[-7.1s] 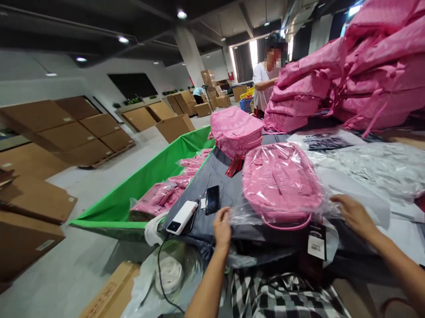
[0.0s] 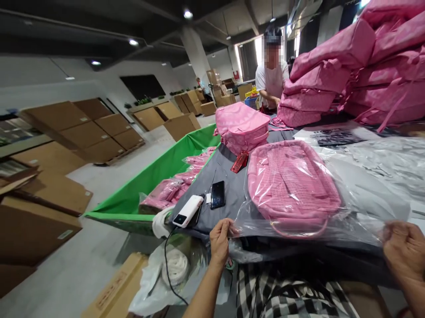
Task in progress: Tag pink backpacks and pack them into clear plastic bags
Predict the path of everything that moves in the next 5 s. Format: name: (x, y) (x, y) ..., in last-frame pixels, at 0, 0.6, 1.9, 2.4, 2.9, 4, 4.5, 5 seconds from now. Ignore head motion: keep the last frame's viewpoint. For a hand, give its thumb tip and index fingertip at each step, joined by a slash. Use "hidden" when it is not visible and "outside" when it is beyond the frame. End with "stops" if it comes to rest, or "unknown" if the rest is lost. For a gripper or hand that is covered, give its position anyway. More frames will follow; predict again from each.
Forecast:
clear plastic bag: (296, 196) (298, 193) (289, 190) (292, 192) (291, 190) (296, 189) (287, 191) (289, 191)
left hand: (228, 219)/(235, 225) (291, 227)/(281, 223) (288, 210)/(278, 218) (287, 212)/(281, 219) (286, 211)/(282, 217) (263, 207)/(263, 210) (262, 211)/(258, 213) (264, 210)/(261, 214)

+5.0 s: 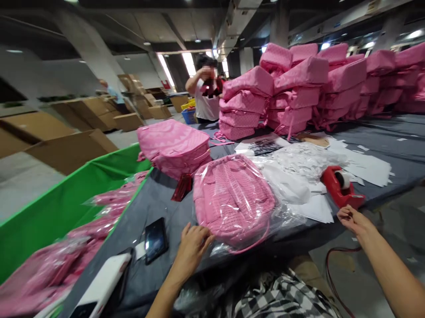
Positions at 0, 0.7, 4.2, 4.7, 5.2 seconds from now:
clear plastic bag: (236, 205) (247, 195) (87, 228) stops
pink backpack: (173, 141) (173, 141) (263, 211) (230, 202) (220, 208)
left hand: (215, 235)/(212, 240) (217, 232)/(213, 236) (285, 281)/(282, 257) (248, 246)/(242, 239) (254, 242)/(242, 214)
right hand: (343, 194)/(352, 209) (225, 215)/(227, 210) unknown

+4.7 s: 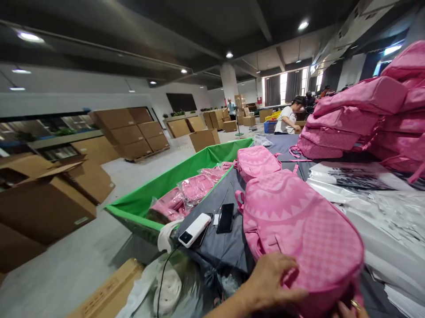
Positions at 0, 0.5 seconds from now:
pink backpack: (300, 230) (283, 227)
left hand: (311, 300)/(302, 281) (317, 299)/(306, 250)

